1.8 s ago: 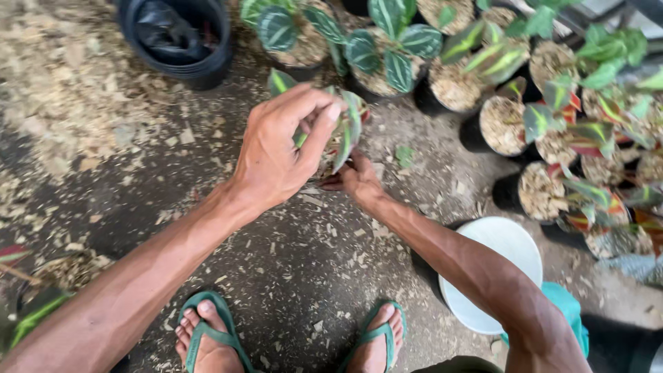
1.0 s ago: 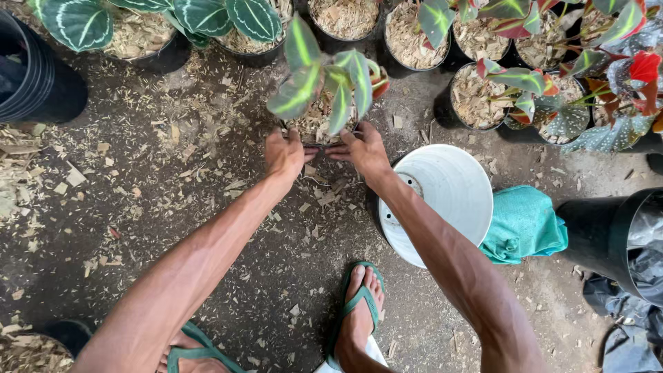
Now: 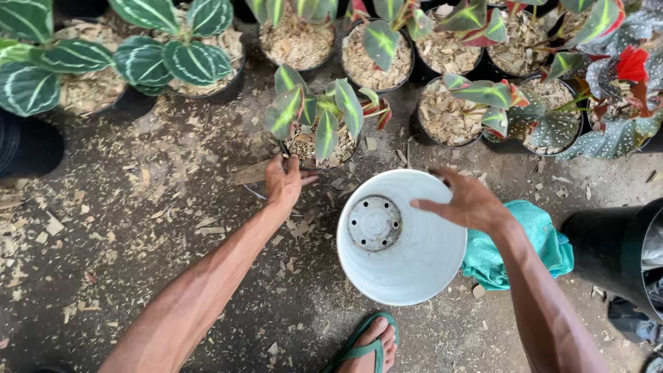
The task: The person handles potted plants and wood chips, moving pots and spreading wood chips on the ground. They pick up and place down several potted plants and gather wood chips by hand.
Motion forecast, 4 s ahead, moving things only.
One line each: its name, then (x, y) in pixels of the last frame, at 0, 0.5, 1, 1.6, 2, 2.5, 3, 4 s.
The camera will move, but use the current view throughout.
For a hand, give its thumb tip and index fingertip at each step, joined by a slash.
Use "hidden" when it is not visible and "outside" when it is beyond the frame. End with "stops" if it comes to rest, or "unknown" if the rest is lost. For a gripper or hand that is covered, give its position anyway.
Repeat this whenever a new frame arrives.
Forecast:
potted plant with small yellow-striped leaves: (321, 130) (373, 143) (383, 132) stops
potted plant with broad yellow-striped leaves: hidden hidden hidden hidden outside outside outside (51, 342)
empty white plastic pot: (402, 237) (476, 287) (482, 280) stops
left hand: (295, 158)/(289, 147) (335, 164)/(324, 154) (349, 140)/(344, 131) (325, 183)/(324, 171) (269, 184)/(262, 178) (247, 221)/(239, 208) (235, 258)/(232, 245) (212, 288)/(218, 284)
right hand: (412, 204)/(436, 167) (500, 251)/(501, 235) (471, 248)/(469, 198) (389, 195)/(390, 175) (289, 181)/(277, 141) (286, 180)/(271, 138) (264, 190)/(249, 151) (142, 290)/(136, 273)

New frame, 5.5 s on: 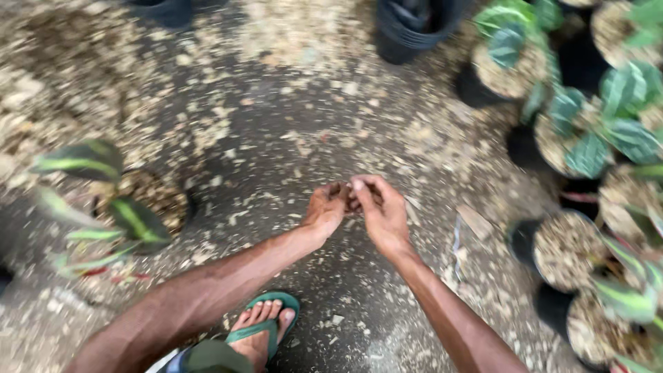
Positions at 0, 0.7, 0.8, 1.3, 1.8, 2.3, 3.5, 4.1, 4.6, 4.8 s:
potted plant with long dark yellow-striped leaves: (140, 210) (140, 210) (137, 209) (282, 144) (315, 140) stops
small heap of wood chips: hidden hidden hidden hidden (413, 142) (413, 142) (361, 153) (364, 184) (361, 175) (345, 177)
left hand: (349, 184)/(357, 190) (299, 210)/(309, 212) (302, 212)/(311, 214) (332, 236)/(326, 217) (379, 273)/(363, 195) (379, 283)/(359, 211) (383, 281)/(363, 203) (363, 250)/(364, 202) (272, 183)/(283, 181) (289, 173)/(268, 156)
right hand: (357, 185)/(352, 184) (206, 216)/(204, 210) (186, 222)/(191, 209) (307, 172)/(312, 153) (438, 162)/(444, 155) (471, 122)/(495, 113) (387, 129)/(419, 105) (394, 199)/(422, 183) (392, 170)/(417, 157) (337, 188)/(354, 169)

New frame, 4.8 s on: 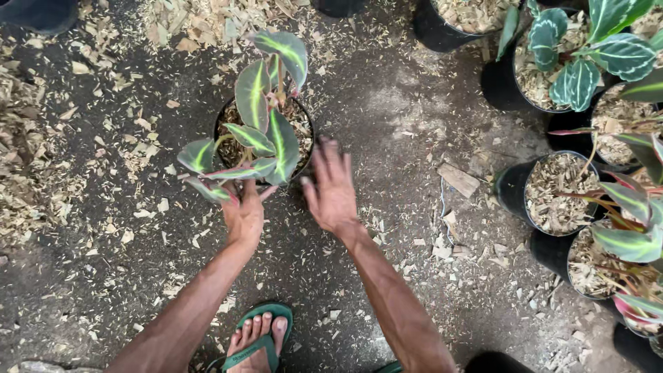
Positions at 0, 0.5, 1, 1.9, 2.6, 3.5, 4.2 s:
potted plant with long dark yellow-striped leaves: (263, 137) (210, 91) (249, 74) (397, 101) (404, 101) stops
flat piece of wood: (458, 179) (458, 179) (458, 179) (453, 176) (477, 212) (499, 293) (473, 263)
small heap of wood chips: (314, 159) (262, 180) (269, 178) (255, 163) stops
left hand: (248, 173)/(220, 158) (199, 150)/(174, 133) (229, 125)/(214, 108) (357, 116)/(332, 95) (375, 225)/(380, 185) (352, 307)/(382, 278) (364, 330)/(403, 312)
right hand: (306, 177)/(321, 150) (305, 151)/(321, 119) (301, 164)/(314, 139) (451, 195)/(464, 171) (462, 210)/(467, 200) (488, 299)/(499, 299) (457, 270)/(462, 269)

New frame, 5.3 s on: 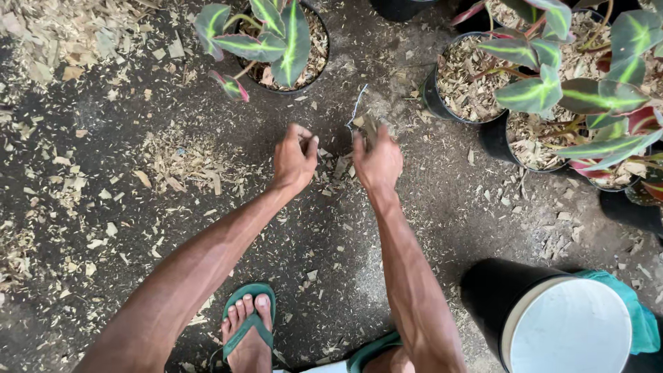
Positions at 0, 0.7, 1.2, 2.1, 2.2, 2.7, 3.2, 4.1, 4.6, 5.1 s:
flat piece of wood: (368, 127) (444, 198) (456, 201) (480, 208) (480, 208) (480, 208) (486, 205) (417, 145) (245, 121) (237, 122)
short white string: (357, 105) (442, 156) (458, 176) (484, 206) stops
small heap of wood chips: (186, 164) (186, 164) (186, 164) (186, 164) (186, 164) (188, 151) (189, 154) (189, 154) (189, 154) (171, 163)
left hand: (316, 140)/(311, 142) (408, 202)/(407, 167) (387, 204)/(405, 153) (338, 285)/(351, 252) (341, 304)/(366, 269) (282, 168)/(258, 132) (392, 260)/(420, 226) (354, 235)/(356, 205) (312, 231)/(312, 195) (273, 213)/(259, 176)
right hand: (361, 138)/(372, 125) (458, 183)/(454, 189) (458, 190)/(488, 184) (355, 141)/(376, 119) (340, 135)/(369, 112) (354, 149)/(367, 134) (480, 208)/(498, 204) (415, 157)/(418, 160) (268, 137)/(264, 134) (254, 132)/(254, 127)

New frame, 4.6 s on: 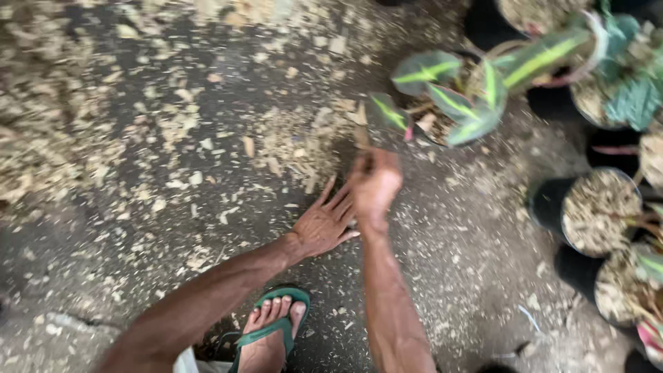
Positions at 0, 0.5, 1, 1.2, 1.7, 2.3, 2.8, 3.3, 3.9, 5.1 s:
potted plant with long dark yellow-striped leaves: (456, 98) (456, 98) (456, 98) (456, 98) (456, 98) (498, 137) (539, 150) stops
flat piece of wood: (362, 138) (353, 135) (350, 103) (289, 123) (340, 179) (340, 179) hidden hidden (461, 256) (529, 298)
small heap of wood chips: (295, 143) (273, 140) (255, 147) (253, 141) stops
left hand: (360, 260)/(372, 224) (331, 225)/(336, 185) (327, 179)/(317, 140) (320, 177)/(294, 138) (342, 208)/(343, 168) (343, 194)/(343, 160) (341, 191)/(343, 171) (348, 166)/(349, 166) (374, 222)/(377, 215) (503, 340)/(507, 327)
right hand: (367, 157)/(363, 152) (357, 147)/(360, 143) (349, 121)/(348, 117) (304, 130)/(300, 126) (419, 158)/(422, 156) (484, 164)/(497, 163) (531, 179)/(530, 175) (372, 192)/(375, 180) (455, 253)/(454, 246) (529, 308)/(526, 308)

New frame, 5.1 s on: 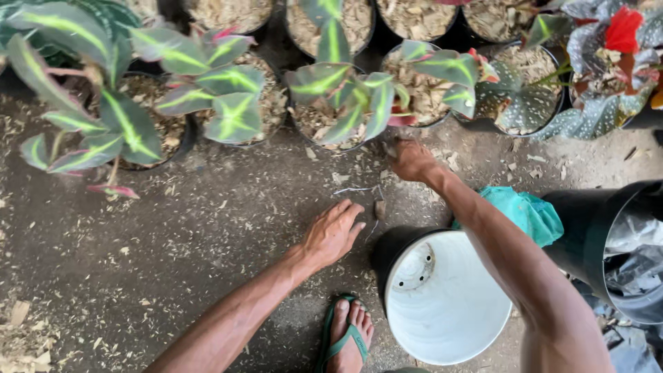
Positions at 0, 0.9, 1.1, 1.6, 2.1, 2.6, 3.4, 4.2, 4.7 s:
flat piece of wood: (390, 149) (435, 153) (478, 158) (481, 321) hidden hidden hidden hidden hidden
left hand: (361, 224)/(359, 209) (406, 178)/(400, 176) (471, 173)/(470, 167) (539, 311)/(540, 296) (493, 268)/(491, 255) (464, 215)/(451, 209) (285, 246)/(277, 224) (138, 316)/(89, 335) (128, 314)/(86, 311)
right hand: (394, 157)/(397, 157) (424, 160)/(416, 166) (480, 161)/(464, 170) (520, 310)/(503, 303) outside (471, 225)/(472, 226) (333, 170)/(338, 151) (143, 313)/(92, 271) outside

